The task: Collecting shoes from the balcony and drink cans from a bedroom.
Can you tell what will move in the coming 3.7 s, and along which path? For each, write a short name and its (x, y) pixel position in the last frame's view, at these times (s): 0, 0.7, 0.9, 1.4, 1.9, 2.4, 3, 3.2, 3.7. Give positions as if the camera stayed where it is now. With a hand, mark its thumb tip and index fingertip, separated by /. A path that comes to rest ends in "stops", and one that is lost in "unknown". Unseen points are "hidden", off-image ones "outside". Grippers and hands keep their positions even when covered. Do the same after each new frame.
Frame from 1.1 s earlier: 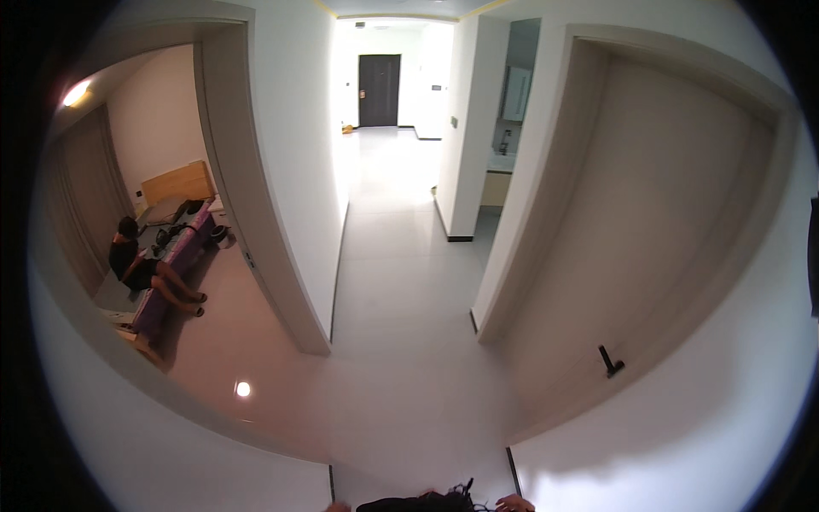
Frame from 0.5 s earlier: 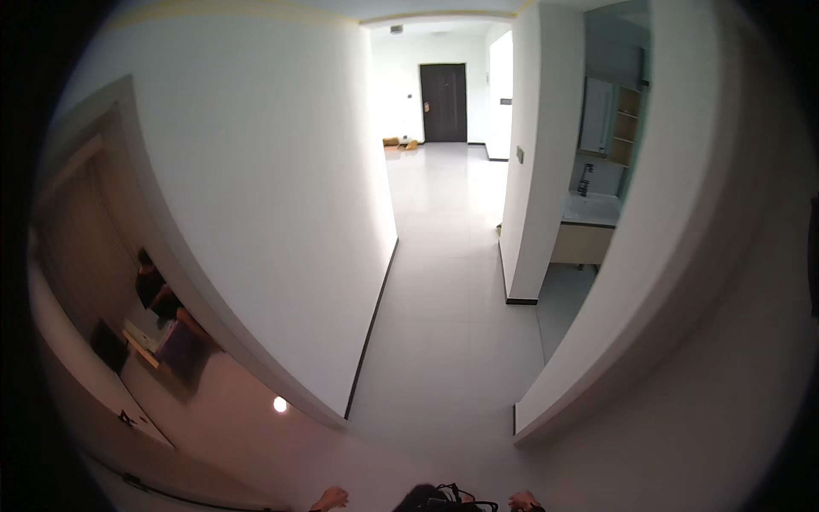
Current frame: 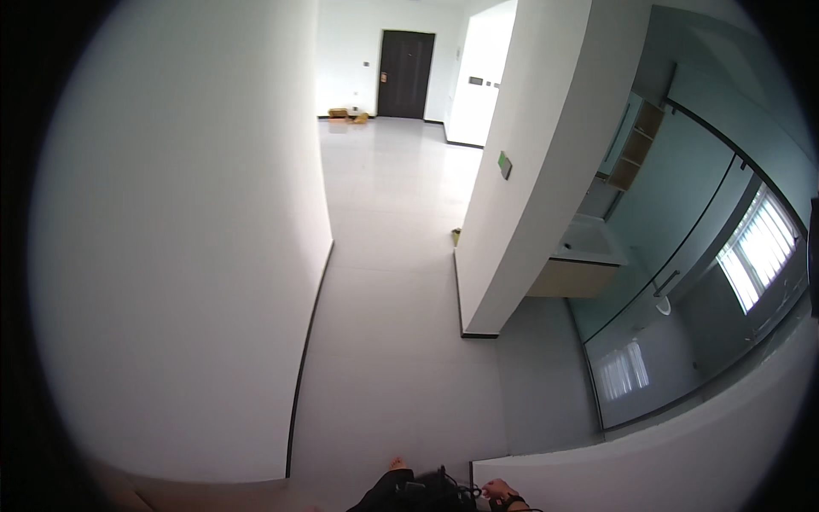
left hand: (315, 508)/(316, 507) (318, 318)/(316, 320) (313, 325)/(313, 327) (336, 194)/(336, 196) (340, 187)/(340, 188) (368, 154)/(368, 154) (407, 131)/(407, 134) (407, 134)/(405, 138) (447, 136)/(445, 141)
right hand: (482, 486)/(481, 490) (450, 318)/(452, 324) (444, 261)/(445, 265) (447, 245)/(449, 252) (435, 194)/(435, 198) (472, 141)/(476, 143) (487, 122)/(492, 123) (496, 123)/(501, 124) (519, 130)/(523, 132)

